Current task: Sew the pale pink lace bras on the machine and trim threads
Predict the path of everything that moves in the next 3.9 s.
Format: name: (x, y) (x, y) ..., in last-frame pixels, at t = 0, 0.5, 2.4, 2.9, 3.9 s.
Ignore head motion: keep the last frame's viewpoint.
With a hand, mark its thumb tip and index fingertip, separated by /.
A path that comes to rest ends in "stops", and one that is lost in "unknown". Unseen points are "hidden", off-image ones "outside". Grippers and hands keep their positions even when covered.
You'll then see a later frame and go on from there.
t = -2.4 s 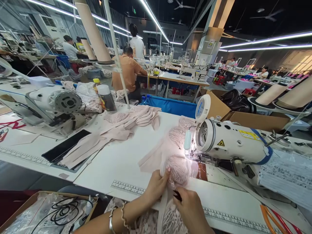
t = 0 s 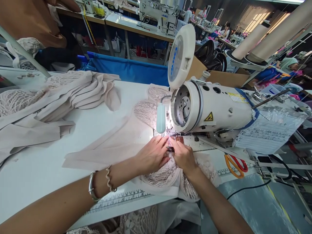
pale pink lace bra: (170, 170) (170, 170) (170, 168) (170, 161) (170, 152)
small black thread snips: (171, 149) (170, 149) (182, 170) (178, 153) (178, 149)
left hand: (168, 157)/(168, 146) (170, 156)/(168, 141) (167, 159)/(168, 154) (169, 158)/(168, 156) (169, 159)/(167, 145)
right hand: (172, 144)/(168, 137) (174, 145)/(168, 137) (176, 161)/(182, 168) (183, 151)/(170, 138) (181, 144)/(169, 140)

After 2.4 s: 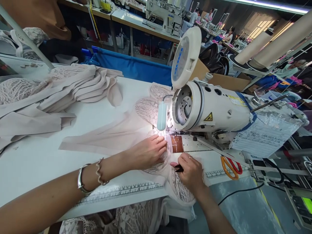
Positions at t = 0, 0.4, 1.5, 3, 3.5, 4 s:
pale pink lace bra: (148, 109) (148, 109) (148, 109) (148, 109) (151, 104) (100, 82)
pale pink lace bra: (167, 166) (167, 159) (168, 151) (167, 145) (167, 140) (168, 142)
small black thread snips: (178, 168) (175, 152) (176, 148) (176, 145) (190, 146) (155, 167)
left hand: (165, 157)/(166, 152) (167, 156)/(166, 154) (167, 157)/(165, 143) (166, 148)/(165, 138) (148, 103)/(147, 101) (68, 45)/(97, 54)
right hand: (173, 159)/(178, 167) (181, 151)/(169, 137) (179, 144)/(167, 138) (181, 143)/(168, 138) (188, 141)/(184, 140) (148, 165)/(145, 179)

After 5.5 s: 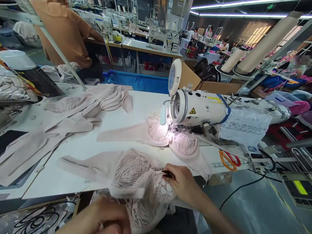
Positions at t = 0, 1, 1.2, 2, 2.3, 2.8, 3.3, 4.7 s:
pale pink lace bra: (142, 180) (158, 233) outside outside (173, 211) (161, 213) (162, 209) (182, 212)
small black thread snips: (168, 174) (191, 177) (193, 176) (241, 212) (189, 203) (205, 206) (211, 199) (212, 196)
left hand: (126, 205)/(131, 222) (142, 176)/(133, 187) (140, 179)/(131, 191) (173, 209)/(174, 206) (170, 196)/(172, 193) (158, 187)/(158, 188) (150, 184)/(150, 183) (183, 195)/(179, 205)
right hand: (162, 177)/(164, 181) (182, 181)/(189, 187) (187, 180)/(190, 186) (218, 222)/(218, 221) (173, 197)/(169, 203) (191, 213)/(192, 218) (196, 188)/(204, 199) (196, 191)/(198, 196)

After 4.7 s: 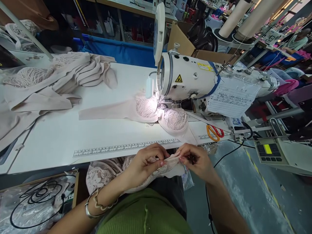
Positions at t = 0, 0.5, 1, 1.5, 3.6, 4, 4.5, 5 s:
pale pink lace bra: (161, 170) (168, 168) (167, 169) (166, 169) (117, 179) (137, 171) (131, 170) (131, 170)
small black thread snips: (192, 159) (190, 158) hidden hidden (159, 160) (170, 162) (179, 123) (172, 115)
left hand: (166, 160)/(163, 167) (174, 163)/(170, 159) (178, 155)/(176, 163) (175, 157)/(171, 166) (101, 187)/(99, 190) (128, 168)/(132, 170) (154, 118)/(155, 121) (151, 118)/(154, 121)
right hand: (178, 156)/(181, 160) (177, 156)/(183, 155) (187, 152)/(181, 159) (173, 155)/(174, 154) (152, 163)/(157, 168) (170, 162)/(172, 162) (176, 122)/(174, 124) (172, 111)/(171, 112)

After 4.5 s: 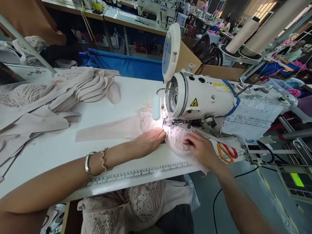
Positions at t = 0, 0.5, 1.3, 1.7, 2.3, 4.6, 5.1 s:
pale pink lace bra: (166, 132) (165, 130) (162, 129) (161, 128) (163, 130) (159, 127) (159, 125)
small black thread snips: (189, 144) (179, 131) (175, 136) (174, 134) (175, 137) (173, 140) (175, 142)
left hand: (161, 138)/(161, 141) (157, 137)/(160, 139) (153, 129)/(160, 131) (153, 126)/(159, 128) (165, 143)/(166, 131) unknown
right hand: (185, 143)/(183, 145) (179, 127)/(178, 128) (180, 134)/(165, 128) (178, 134)/(171, 133) (183, 135)/(168, 129) (176, 132)/(165, 131) (175, 132)/(165, 134)

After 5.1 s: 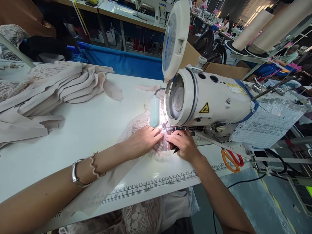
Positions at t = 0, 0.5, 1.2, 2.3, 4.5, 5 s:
pale pink lace bra: (157, 132) (153, 128) (147, 124) (137, 109) (143, 105) (143, 105)
pale pink lace bra: hidden hidden hidden outside (149, 187) (150, 178)
small black thread snips: (175, 150) (175, 150) (177, 149) (176, 147) (157, 183) (158, 168)
left hand: (157, 137)/(162, 138) (159, 139)/(158, 143) (157, 142)/(166, 141) (150, 124)/(153, 118) unknown
right hand: (176, 139)/(165, 140) (175, 139)/(166, 142) (175, 138)/(166, 140) (180, 140)/(165, 133) (140, 192)/(159, 193) (150, 168)/(149, 177)

